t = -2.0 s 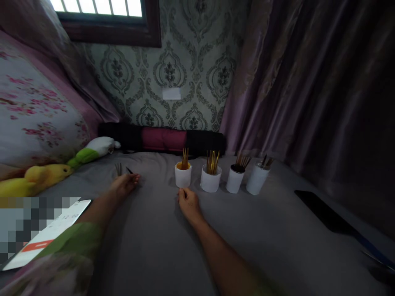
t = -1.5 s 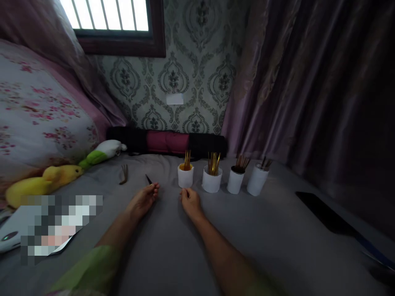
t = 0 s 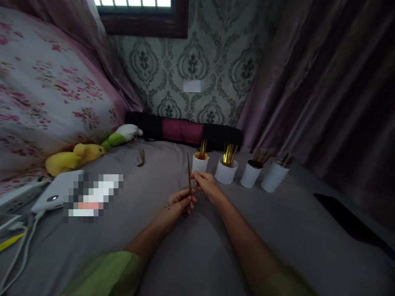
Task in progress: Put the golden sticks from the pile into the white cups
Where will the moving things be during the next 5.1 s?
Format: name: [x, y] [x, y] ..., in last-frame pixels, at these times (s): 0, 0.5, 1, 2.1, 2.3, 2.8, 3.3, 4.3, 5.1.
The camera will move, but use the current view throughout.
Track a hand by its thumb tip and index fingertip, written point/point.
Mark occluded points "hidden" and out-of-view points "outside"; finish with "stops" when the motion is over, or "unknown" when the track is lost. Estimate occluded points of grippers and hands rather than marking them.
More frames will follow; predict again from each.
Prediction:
thin golden stick: [189, 175] [192, 180] [192, 183] [199, 180] [201, 181] [205, 177] [204, 178] [222, 143] [214, 145]
left hand: [194, 198]/[198, 193] [196, 203]/[200, 200] [194, 201]/[197, 199] [192, 202]/[192, 195] [192, 202]/[193, 195] [192, 202]/[193, 196] [192, 202]/[192, 196] [185, 192]/[188, 191] [185, 192]/[188, 190]
right hand: [195, 171]/[190, 179] [190, 177]/[190, 183] [191, 178]/[191, 185] [203, 169]/[199, 172] [212, 160]/[209, 164] [219, 154]/[218, 160] [215, 155]/[214, 161] [239, 128]/[234, 133] [224, 129]/[222, 133]

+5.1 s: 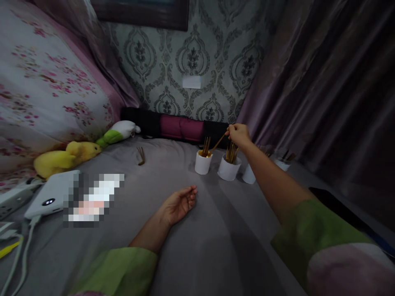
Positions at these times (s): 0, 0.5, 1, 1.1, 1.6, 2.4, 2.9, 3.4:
thin golden stick: [218, 142] [214, 146] [210, 148] [211, 147] [209, 149] hidden hidden hidden
right hand: [229, 126]/[226, 130] [221, 131]/[218, 135] [215, 137]/[213, 141] [215, 138]/[212, 141] [213, 139]/[210, 142] [216, 153]/[210, 156] [201, 171]/[196, 177] [204, 175]/[198, 180]

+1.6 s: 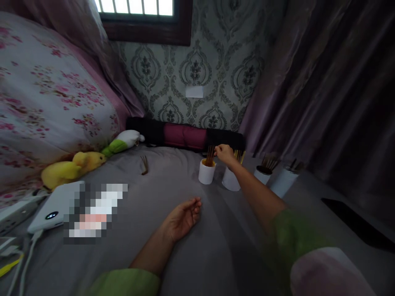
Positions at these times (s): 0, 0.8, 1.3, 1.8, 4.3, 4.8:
left hand: [197, 201]/[200, 200] [198, 204]/[200, 201] [197, 203]/[200, 200] [200, 205]/[202, 201] [145, 166]/[145, 167] [148, 169]/[148, 168]
right hand: [216, 148]/[214, 151] [220, 162]/[214, 166] [205, 181]/[200, 188] [208, 186]/[202, 191] stops

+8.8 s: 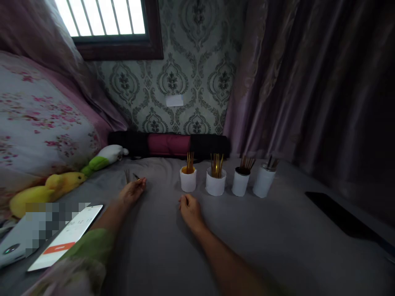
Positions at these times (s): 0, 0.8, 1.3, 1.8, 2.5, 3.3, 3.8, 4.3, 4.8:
thin golden stick: hidden [158, 192] [160, 192] [171, 190] [177, 199] [178, 201] [178, 199] [178, 199] [182, 195]
right hand: [182, 196]/[178, 202] [183, 195]/[178, 201] [180, 195]/[177, 202] [178, 190]/[175, 198] [177, 190]/[176, 198] [175, 196]/[177, 202] [176, 195]/[177, 201] stops

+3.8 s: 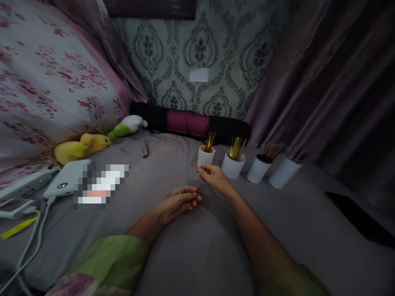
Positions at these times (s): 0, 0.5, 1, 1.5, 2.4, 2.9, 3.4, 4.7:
thin golden stick: [199, 173] [200, 174] [203, 171] [205, 171] [208, 173] [213, 168] hidden [216, 144]
left hand: [198, 195]/[201, 192] [197, 195]/[199, 189] [194, 195]/[196, 187] [195, 197]/[198, 189] [196, 197]/[198, 190] [193, 190]/[196, 187] stops
right hand: [198, 170]/[198, 176] [199, 170]/[198, 175] [200, 171]/[198, 175] [204, 168]/[205, 173] [222, 152]/[219, 155] [232, 143]/[229, 148] unknown

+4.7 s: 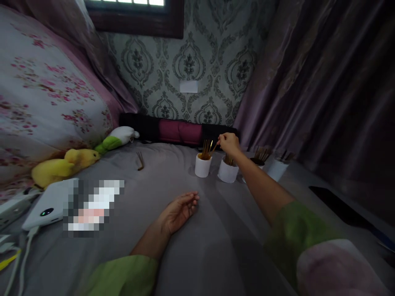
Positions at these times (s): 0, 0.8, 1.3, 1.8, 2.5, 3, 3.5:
right hand: [220, 136]/[217, 140] [213, 142]/[212, 146] unknown

